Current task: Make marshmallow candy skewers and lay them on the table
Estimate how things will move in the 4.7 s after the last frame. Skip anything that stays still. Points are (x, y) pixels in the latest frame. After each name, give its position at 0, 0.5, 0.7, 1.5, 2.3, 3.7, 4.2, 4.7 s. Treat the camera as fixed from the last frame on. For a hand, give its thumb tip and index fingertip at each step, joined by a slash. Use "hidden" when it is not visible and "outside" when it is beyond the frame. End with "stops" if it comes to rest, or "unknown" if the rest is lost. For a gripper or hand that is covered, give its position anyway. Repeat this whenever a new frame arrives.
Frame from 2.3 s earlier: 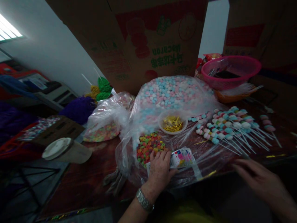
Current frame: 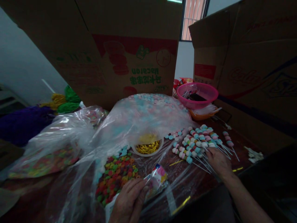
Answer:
pastel marshmallow skewer: hidden (205, 140) (199, 152) (170, 155) (162, 159) (173, 204) (170, 188) (167, 176)
printed clear candy wrapper: (154, 181) (151, 184) (147, 188) (147, 193) (150, 192) (155, 218) outside hidden
left hand: (144, 193)/(149, 184) (140, 195)/(147, 186) (134, 198)/(143, 190) (146, 202)/(147, 203) (141, 203)/(145, 197) (147, 210)/(150, 194) (158, 208)/(160, 203) unknown
right hand: (208, 152)/(207, 155) (204, 145)/(201, 147) (210, 159)/(207, 159) (162, 183)/(170, 195) (165, 190)/(169, 196) (196, 189)/(187, 191) unknown

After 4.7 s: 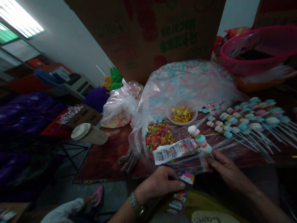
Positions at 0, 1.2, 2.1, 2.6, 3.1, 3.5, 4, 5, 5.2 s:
pastel marshmallow skewer: (200, 140) (189, 129) (221, 133) (211, 148) (197, 162) (190, 160) (189, 160) (172, 183) (160, 185)
printed clear candy wrapper: hidden (185, 150) (179, 147) (183, 147) (195, 163) (190, 161) (189, 161) (169, 185) (157, 186)
right hand: (209, 158)/(208, 165) (195, 146)/(196, 153) (238, 149)/(231, 142) (247, 155)/(229, 147) (218, 162)/(219, 166) (215, 158)/(214, 164) (204, 153)/(206, 160) (183, 169)/(174, 163) (185, 171)/(183, 172)

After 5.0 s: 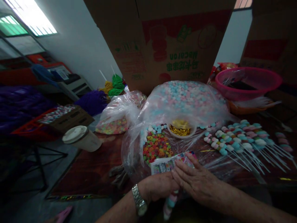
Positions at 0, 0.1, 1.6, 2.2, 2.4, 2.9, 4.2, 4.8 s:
pastel marshmallow skewer: (171, 201) (158, 203) (159, 177) (164, 175) (171, 168) (169, 195) (167, 170) (169, 147)
printed clear candy wrapper: (171, 201) (158, 203) (159, 177) (164, 175) (171, 168) (169, 195) (167, 170) (169, 146)
gold twist tie: hidden hidden hidden (172, 150) (171, 159) (178, 172) (177, 177) hidden
left hand: (186, 184)/(184, 189) (184, 192)/(182, 193) (165, 160)/(165, 164) (169, 159)/(170, 162) (176, 163)/(176, 169) (177, 173)/(177, 176) (173, 173)/(177, 163) (169, 170)/(171, 165)
right hand: (184, 184)/(175, 178) (185, 187)/(182, 189) (176, 126)/(177, 124) (177, 151)/(171, 146) (174, 160)/(172, 142) (177, 174)/(178, 180) (178, 171)/(181, 178) (169, 167)/(174, 176)

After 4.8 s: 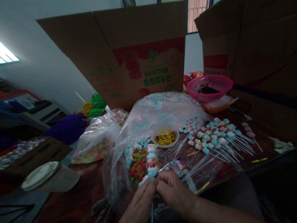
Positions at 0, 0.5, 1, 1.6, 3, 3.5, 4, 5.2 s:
pastel marshmallow skewer: (152, 162) (238, 165) hidden hidden hidden hidden hidden hidden
printed clear candy wrapper: (152, 160) (238, 165) hidden hidden hidden hidden hidden hidden
pastel marshmallow skewer: hidden hidden hidden hidden (213, 143) (193, 164) (199, 169) (177, 168)
printed clear candy wrapper: hidden (172, 171) (172, 171) (178, 168) (172, 167) (170, 171) (173, 170) (172, 166)
left hand: (153, 187)/(157, 181) (176, 180)/(175, 183) (173, 182)/(168, 167) (185, 178)/(186, 178) (167, 165)/(170, 165) (166, 167)/(169, 170) (170, 169)/(173, 179) (161, 162)/(149, 152)
right hand: (153, 184)/(159, 192) (212, 176)/(211, 179) unknown

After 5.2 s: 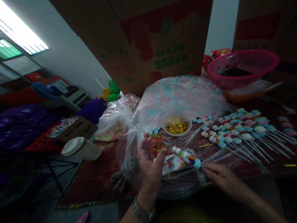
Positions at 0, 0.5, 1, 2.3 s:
pastel marshmallow skewer: (187, 157) (169, 158) (164, 147) (161, 194)
printed clear candy wrapper: (181, 155) (166, 154) (162, 145) (161, 194)
left hand: (170, 150)/(158, 139) (169, 142)/(173, 147) (175, 149)/(182, 162) (176, 179)/(179, 183)
right hand: (199, 170)/(202, 181) (187, 175)/(186, 183) (178, 172)/(175, 177) (180, 182)/(170, 174)

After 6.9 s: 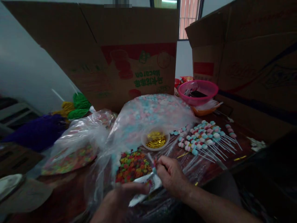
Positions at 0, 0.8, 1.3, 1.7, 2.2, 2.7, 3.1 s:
printed clear candy wrapper: hidden (157, 176) (157, 176) (157, 176) (170, 168) (171, 165) (166, 166)
left hand: (118, 182)/(140, 183) (155, 182)/(154, 171) (160, 189)/(153, 173) (160, 189)/(154, 173) (171, 184)/(169, 169) (172, 179)/(170, 183) (163, 178)/(165, 174)

